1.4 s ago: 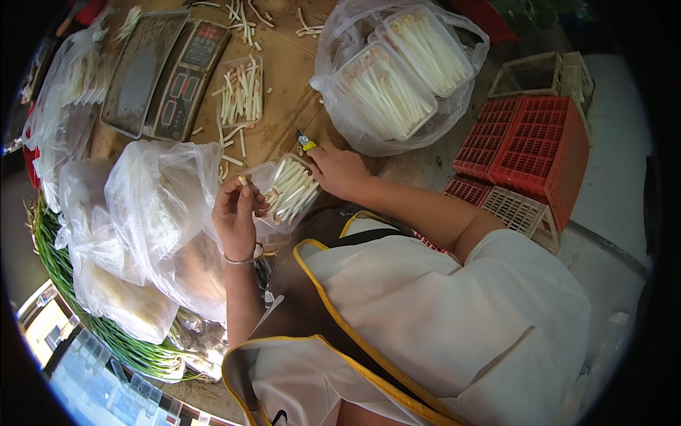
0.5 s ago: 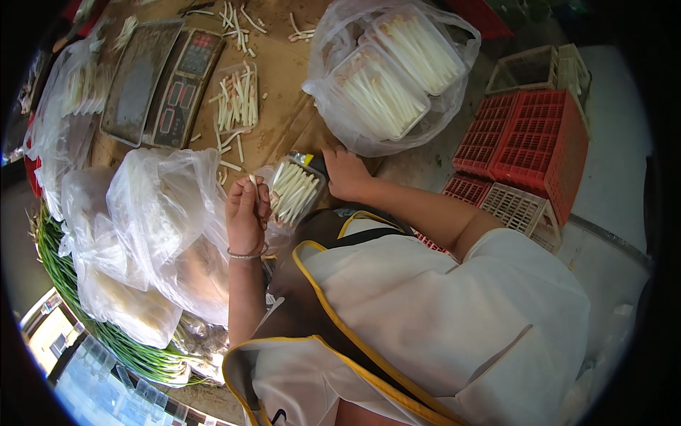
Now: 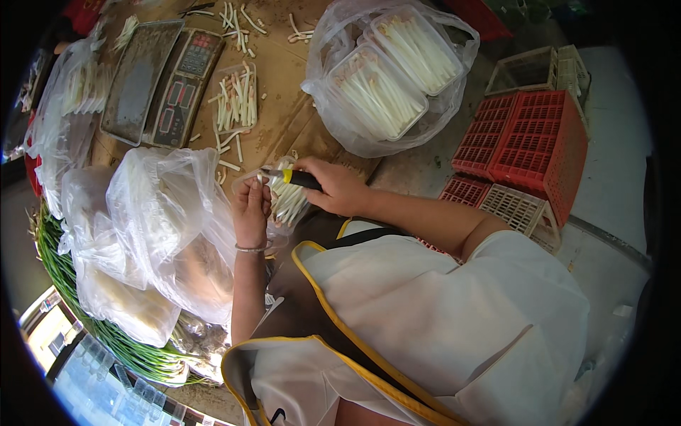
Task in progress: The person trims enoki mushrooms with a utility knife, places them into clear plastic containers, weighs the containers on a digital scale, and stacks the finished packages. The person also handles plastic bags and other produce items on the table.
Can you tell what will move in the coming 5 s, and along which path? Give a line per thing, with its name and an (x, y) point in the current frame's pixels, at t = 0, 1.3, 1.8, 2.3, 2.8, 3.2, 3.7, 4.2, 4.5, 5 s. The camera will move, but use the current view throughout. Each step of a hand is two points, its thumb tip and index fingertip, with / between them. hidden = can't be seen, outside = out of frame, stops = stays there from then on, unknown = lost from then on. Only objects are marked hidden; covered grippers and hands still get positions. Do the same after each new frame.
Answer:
black and yellow utility knife: (299, 178) (321, 155) stops
clear plastic container of white stalks: (287, 198) (290, 191) (288, 192) (262, 224) (266, 248) (270, 234) (246, 244) (237, 247) (226, 252) (208, 252)
left hand: (256, 180)/(264, 182) (269, 204)/(266, 187) (256, 214)/(252, 204) (217, 216)/(219, 197) (227, 222)/(208, 201) (296, 247)/(284, 222) (272, 239)/(235, 226) (271, 240)/(205, 219) (250, 239)/(202, 224) (240, 238)/(184, 235)
right hand: (310, 191)/(299, 167) (321, 178)/(311, 157) (306, 171)/(302, 160) (311, 208)/(296, 183) (277, 200)/(263, 211) (280, 205)/(257, 203) (281, 243)/(250, 200) (282, 261)/(247, 194) (272, 284)/(236, 202) (275, 258)/(241, 182)

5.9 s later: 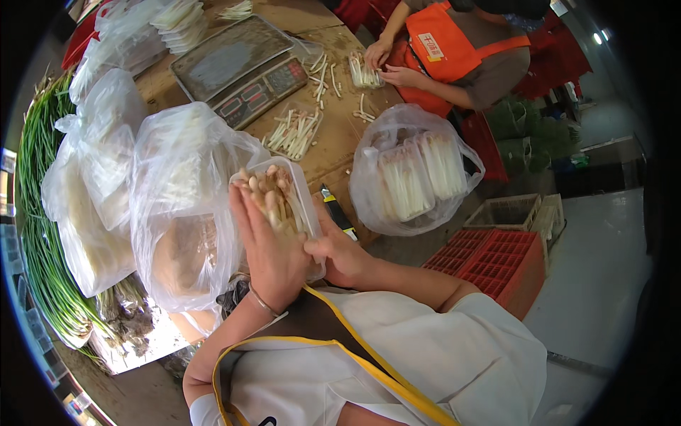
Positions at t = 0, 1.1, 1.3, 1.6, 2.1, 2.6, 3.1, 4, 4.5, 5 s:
clear plastic container of white stalks: (281, 213) (318, 205) (319, 211) (326, 211) (304, 207) (291, 202) (291, 229) (294, 238) stops
clear plastic lid: hidden (260, 217) (259, 214) (257, 214) (263, 237) (279, 197) (278, 226) (285, 237) stops
left hand: (289, 230)/(246, 186) (275, 240)/(266, 217) (276, 243)/(264, 210) (269, 242)/(262, 212) (258, 215)/(252, 183) (314, 233)/(307, 203) (279, 188)/(274, 179) (270, 196)/(269, 194) (270, 200)/(271, 197) (276, 200)/(276, 195)
right hand: (305, 241)/(292, 193) (339, 202)/(322, 190) (337, 208)/(322, 196) (342, 214)/(327, 195) (319, 201)/(305, 188) (308, 190)/(294, 192) (303, 202)/(284, 204) (301, 203)/(291, 203) (298, 205)/(290, 201) (303, 198)/(293, 191)

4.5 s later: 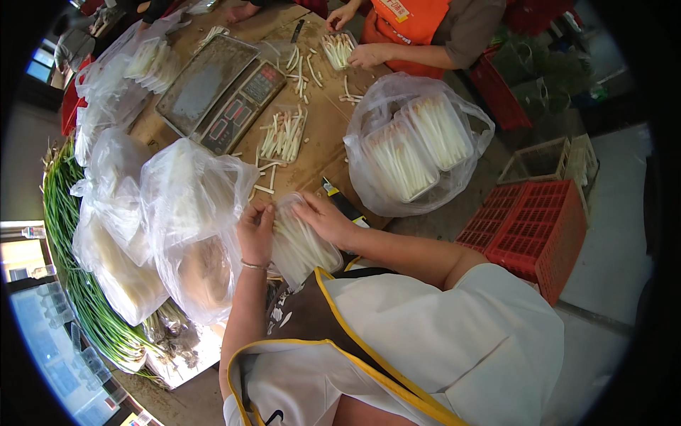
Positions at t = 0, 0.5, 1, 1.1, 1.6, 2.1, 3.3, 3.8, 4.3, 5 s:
clear plastic container of white stalks: (301, 241) (299, 237) (292, 216) (294, 212) (268, 196) (264, 192) (283, 211) (267, 202) (255, 107) (274, 16)
clear plastic lid: (300, 239) (298, 236) (292, 214) (293, 211) (266, 195) (263, 191) (284, 214) (270, 205) (255, 105) (272, 14)
left hand: (270, 208)/(271, 205) (274, 207)/(274, 202) (268, 202)/(271, 194) (269, 206)/(274, 197) (254, 205)/(260, 195) (277, 220)/(257, 202) (265, 228)/(238, 215) (259, 226)/(230, 209) (224, 202)/(219, 185) (254, 224)/(247, 197)
right hand: (295, 208)/(289, 205) (297, 201)/(287, 196) (297, 176)/(291, 167) (298, 171)/(294, 160) (297, 201)/(292, 195) (297, 201)/(293, 191) (306, 160)/(288, 159) (302, 190)/(275, 155) (284, 100)/(280, 110) (267, 19)/(270, 20)

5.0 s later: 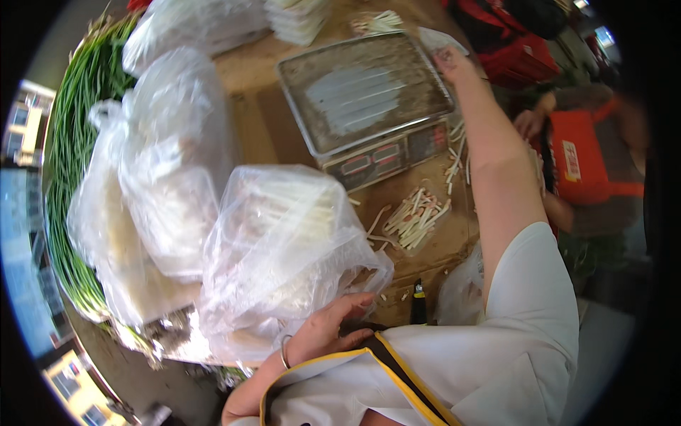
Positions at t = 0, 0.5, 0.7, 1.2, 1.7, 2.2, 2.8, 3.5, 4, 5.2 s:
clear plastic container of white stalks: (442, 45) (426, 46) stops
clear plastic lid: (442, 43) (427, 43) stops
clear plastic container of white stalks: hidden hidden hidden hidden (271, 272) (299, 291) (364, 366) (357, 371) (346, 354) (360, 366)
translucent plastic bag of packed containers: (285, 250) (285, 250) (284, 261) (279, 272) (261, 266) (272, 291) (267, 277) stops
left hand: (370, 331)/(369, 293) (273, 340)/(278, 332) (272, 320)/(259, 304) (233, 257)/(222, 244) (273, 296)/(218, 263) (274, 315)/(279, 300) (309, 371)/(362, 345) (306, 377)/(350, 351) (350, 389)/(332, 355) (380, 348)/(366, 360)
right hand: (433, 42)/(433, 45) (441, 61)/(436, 61) (455, 80)/(451, 70) (312, 328)/(290, 305) (294, 231)/(278, 197) (361, 289)/(355, 274) (409, 367)/(398, 337) (393, 362)/(381, 339) (373, 330)/(357, 297) (367, 328)/(325, 322)

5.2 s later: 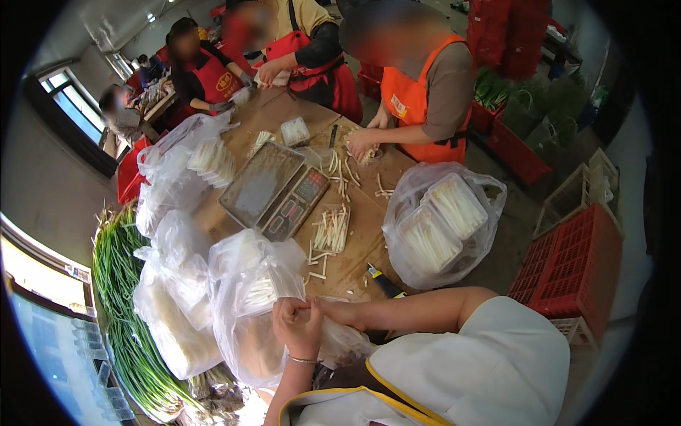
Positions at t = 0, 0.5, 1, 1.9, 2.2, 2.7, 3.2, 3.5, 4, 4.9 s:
clear plastic container of white stalks: (338, 341) (342, 343) (334, 341) (312, 328) (313, 329) hidden hidden hidden (319, 323) (317, 324)
left hand: (312, 300)/(304, 311) (323, 303)/(312, 314) (315, 296)/(299, 311) (293, 296)/(287, 312) (294, 294)/(289, 309) (279, 303)/(279, 306) (276, 310)/(276, 314) (274, 312)/(274, 315) (274, 302)/(274, 302) (287, 333)/(288, 338)
right hand: (305, 296)/(292, 313) (311, 299)/(296, 318) (307, 294)/(290, 315) (303, 283)/(281, 299) (311, 282)/(287, 296) unknown

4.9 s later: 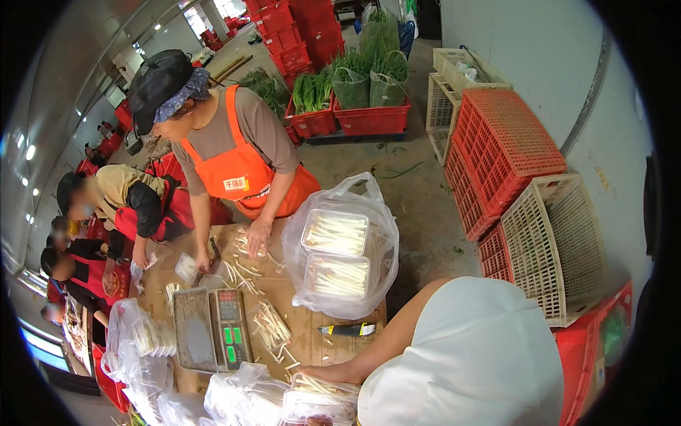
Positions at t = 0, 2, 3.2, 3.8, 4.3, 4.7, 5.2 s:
clear plastic container of white stalks: (320, 402) (316, 351) (318, 368) (322, 366) (327, 367) (337, 365) (329, 362)
single white mushroom stalk: hidden hidden hidden (287, 373) (289, 380) (302, 379) (306, 373)
left hand: (305, 425)/outside (335, 376)/(321, 368) (311, 373)/(304, 371) (298, 381)/(298, 376) (301, 383)/(299, 381) (311, 381)/(308, 381) (310, 373)/(307, 371)
right hand: (296, 367)/(291, 384) (303, 304)/(283, 339) (297, 327)/(288, 355) (301, 324)/(291, 357) (305, 327)/(297, 360) (317, 326)/(309, 357) (311, 328)/(305, 356)

